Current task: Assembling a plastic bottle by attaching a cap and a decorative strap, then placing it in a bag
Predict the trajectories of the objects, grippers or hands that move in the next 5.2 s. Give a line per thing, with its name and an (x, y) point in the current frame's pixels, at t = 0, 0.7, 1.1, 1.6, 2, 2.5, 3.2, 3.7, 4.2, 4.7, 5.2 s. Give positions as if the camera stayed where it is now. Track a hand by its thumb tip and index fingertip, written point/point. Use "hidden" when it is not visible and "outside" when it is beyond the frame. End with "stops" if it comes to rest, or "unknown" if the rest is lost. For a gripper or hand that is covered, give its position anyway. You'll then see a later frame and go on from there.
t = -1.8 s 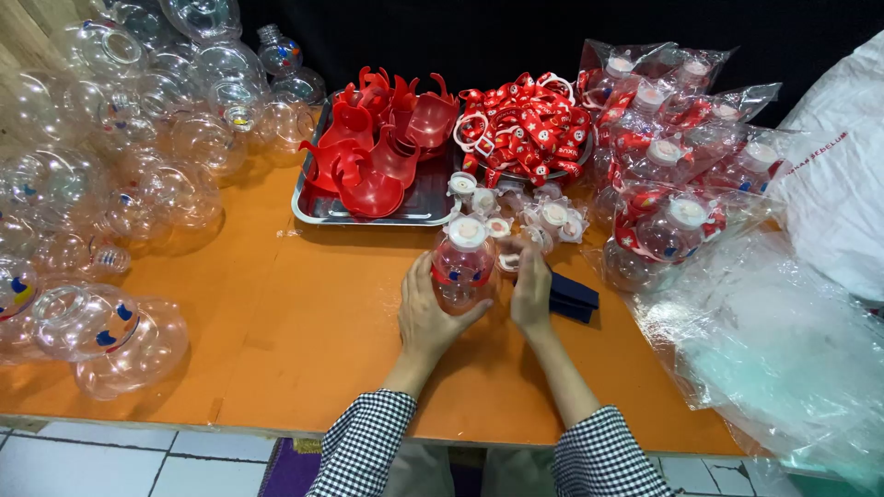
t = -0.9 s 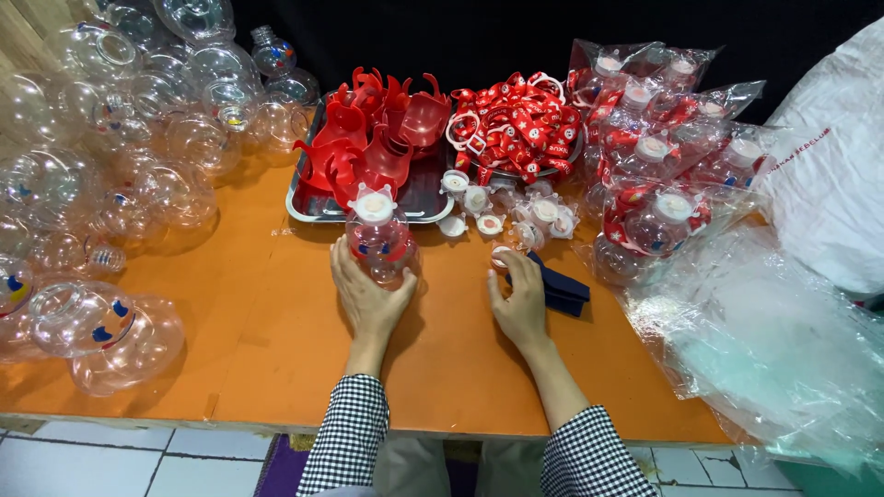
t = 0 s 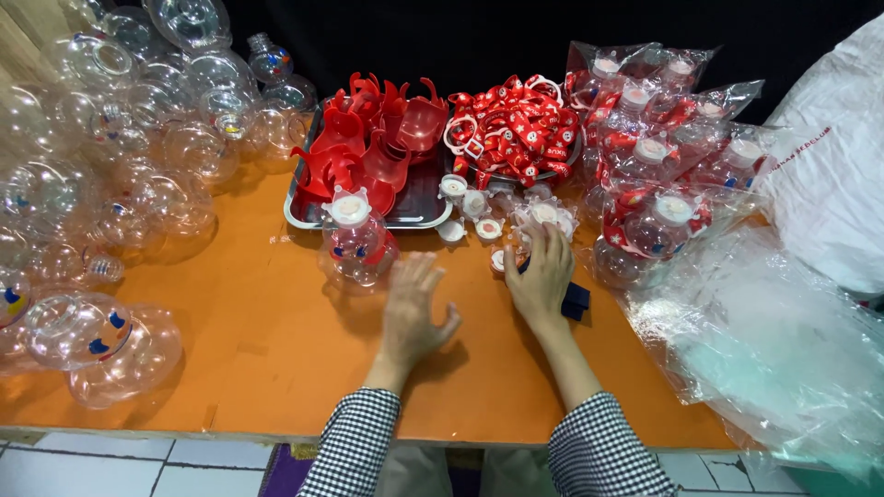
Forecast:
red printed strap with white ring and buckle: hidden (523, 161) (464, 189) (449, 255) (458, 271) (466, 280) (459, 286) (484, 292) (478, 308) (487, 312) (476, 322)
left hand: (449, 305)/(443, 269) (467, 313)/(454, 288) (463, 296)/(443, 269) (440, 281)/(432, 256) (439, 291)/(439, 282) (474, 331)/(468, 288) (465, 319)/(446, 300) (432, 296)/(425, 268) (385, 285)/(373, 271) (408, 312)/(394, 302) (436, 336)/(437, 313)
right hand: (507, 247)/(526, 232) (508, 202)/(516, 185) (481, 222)/(480, 197) (469, 316)/(468, 309) (466, 316)/(479, 276) (466, 318)/(478, 290) (469, 319)/(464, 304) (576, 296)/(567, 289) (564, 311)/(569, 300) (579, 287)/(582, 286) (540, 315)/(531, 295)

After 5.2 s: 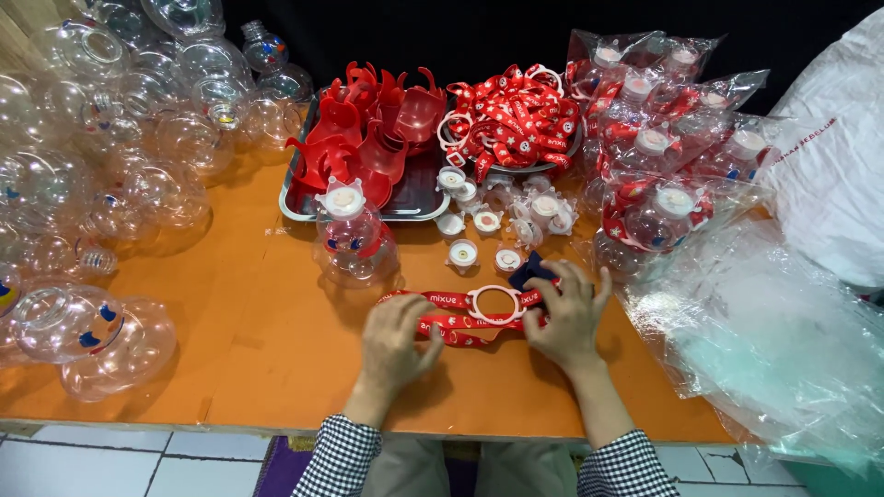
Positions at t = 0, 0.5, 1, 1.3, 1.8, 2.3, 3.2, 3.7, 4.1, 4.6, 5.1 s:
red printed strap with white ring and buckle: (472, 315) (481, 314) (479, 323) (466, 325) (456, 321) (463, 317) (471, 324) (465, 308) (471, 310) (460, 297) (481, 298)
left hand: (431, 329)/(433, 305) (470, 309)/(469, 287) (464, 324)/(466, 291) (442, 303)/(441, 290) (424, 288)/(421, 281) (453, 325)/(454, 309) (464, 316)/(472, 297) (434, 287)/(423, 268) (425, 299)/(436, 275) (341, 277)/(367, 254) (365, 288)/(378, 267)
right hand: (537, 307)/(528, 286) (508, 313)/(501, 283) (504, 306)/(509, 298) (489, 318)/(501, 311) (504, 320)/(494, 289) (507, 312)/(512, 296) (505, 309)/(511, 292) (539, 291)/(539, 281) (557, 291)/(548, 284) (563, 310)/(562, 271) (595, 279)/(579, 269)

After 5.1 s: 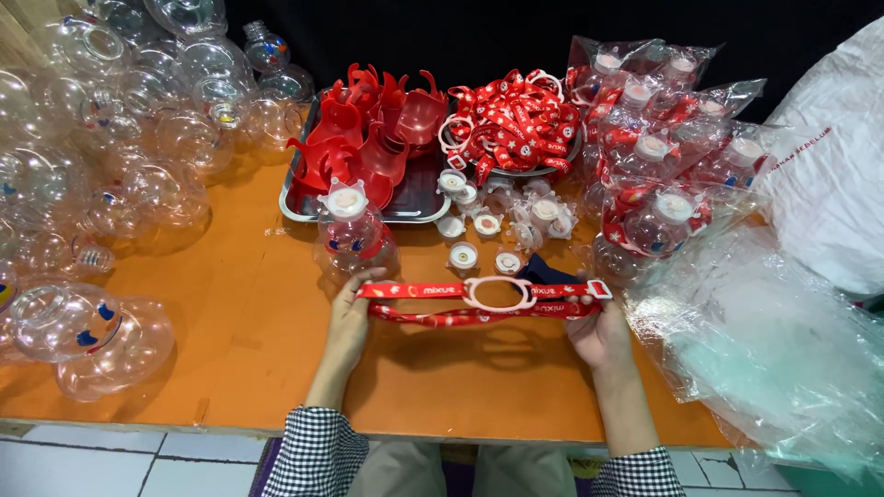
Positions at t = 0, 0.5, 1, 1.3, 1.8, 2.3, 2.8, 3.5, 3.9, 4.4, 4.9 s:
red printed strap with white ring and buckle: (483, 301) (473, 302) (479, 307) (477, 308) (447, 312) (485, 305) (471, 310) (467, 317) (470, 305) (457, 309) (461, 310)
left hand: (368, 289)/(381, 268) (346, 287)/(355, 271) (360, 289)/(382, 284) (359, 312)/(376, 297) (324, 302)/(347, 293) (383, 312)/(375, 305) (351, 310)/(361, 301) (378, 322)/(367, 299) (364, 312)/(370, 313) (353, 320)/(340, 302) (397, 323)/(392, 303)
right hand: (596, 284)/(581, 274) (597, 278)/(588, 274) (588, 283)/(577, 275) (585, 289)/(580, 278) (554, 314)/(553, 278) (594, 280)/(584, 276) (577, 286)/(572, 286) (575, 295)/(565, 289) (587, 287)/(574, 285) (570, 308)/(555, 291) (547, 315)/(540, 294)

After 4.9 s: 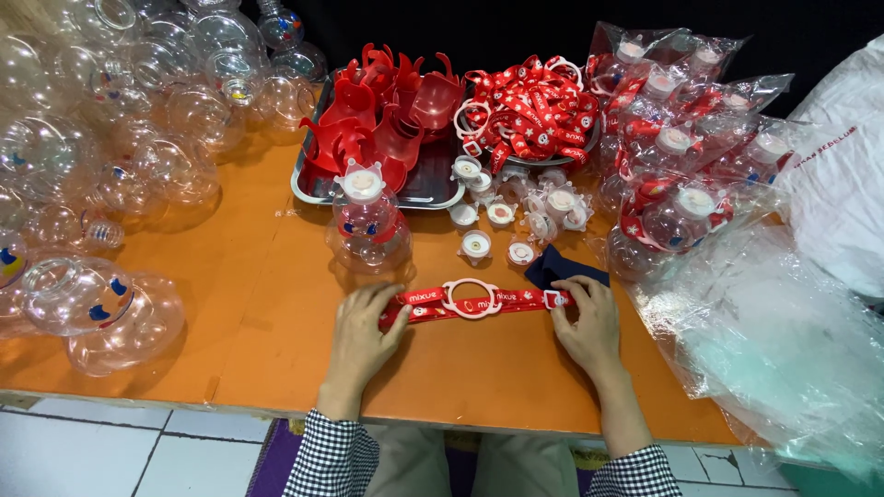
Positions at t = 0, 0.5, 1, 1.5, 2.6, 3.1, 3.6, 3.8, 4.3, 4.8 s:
red printed strap with white ring and buckle: (472, 301) (483, 302) (492, 305) (492, 304) (473, 301) (473, 300) (475, 298) (477, 298) (455, 297) (454, 301)
left hand: (408, 311)/(403, 290) (401, 313)/(398, 307) (406, 319)/(394, 304) (406, 328)/(392, 311) (360, 311)/(368, 291) (362, 314)/(361, 288) (373, 312)/(365, 290) (402, 321)/(397, 290) (530, 325)/(534, 293) (522, 326)/(523, 297)
right hand: (559, 308)/(553, 288) (585, 295)/(574, 300) (596, 289)/(591, 293) (603, 284)/(594, 285) (579, 293)/(574, 292) (573, 290)/(569, 288) (579, 288)/(573, 281) (564, 295)/(556, 289) (538, 308)/(528, 300) (542, 309)/(534, 305)

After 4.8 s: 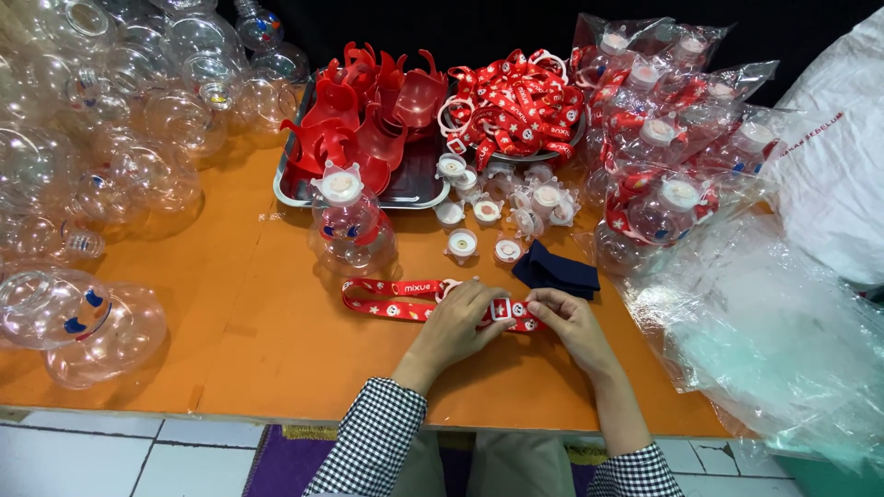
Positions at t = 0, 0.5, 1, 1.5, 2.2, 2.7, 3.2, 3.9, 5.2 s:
red printed strap with white ring and buckle: (439, 301) (439, 301) (438, 302) (439, 303) (444, 304) (435, 307) (429, 312) (429, 317) (427, 326)
left hand: (508, 324)/(509, 295) (509, 325)/(508, 297) (508, 324)/(506, 295) (506, 321)/(506, 293) (513, 328)/(506, 305) (513, 328)/(513, 303) (511, 335)/(512, 307) (510, 333)/(502, 310) (516, 342)/(516, 315)
right hand: (529, 306)/(520, 303) (524, 301)/(520, 295) (508, 317)/(511, 296) (517, 312)/(512, 299) (559, 308)/(550, 312) (541, 307)/(529, 305) (516, 308)/(520, 317) (524, 301)/(535, 328) (538, 306)/(528, 334)

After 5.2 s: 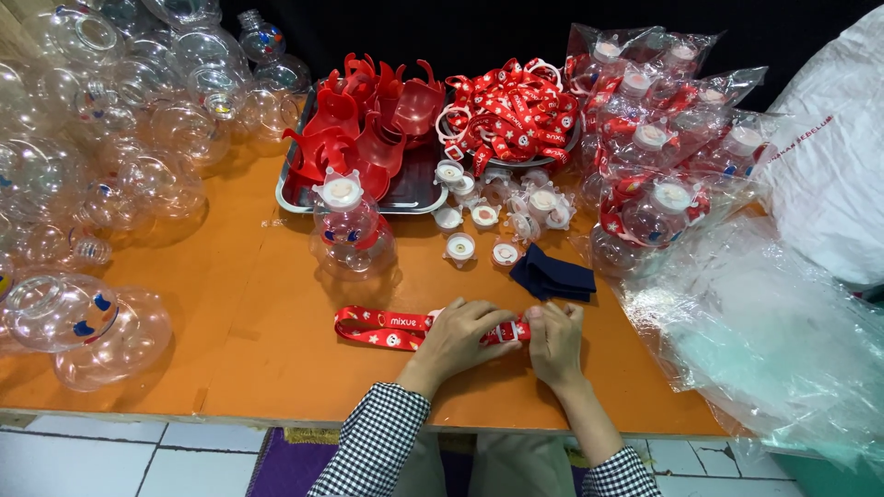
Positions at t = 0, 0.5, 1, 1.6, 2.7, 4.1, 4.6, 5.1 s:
left hand: (514, 343)/(513, 317) (514, 349)/(498, 326) (512, 344)/(506, 322) (508, 347)/(504, 322) (510, 337)/(508, 314) (507, 329)/(502, 314) (507, 336)/(500, 289) (507, 325)/(507, 300)
right hand: (536, 307)/(527, 336) (521, 300)/(529, 342) (530, 305)/(534, 345) (522, 305)/(533, 343) (531, 317)/(515, 320) (510, 328)/(505, 302) (509, 327)/(505, 303) (519, 319)/(514, 302)

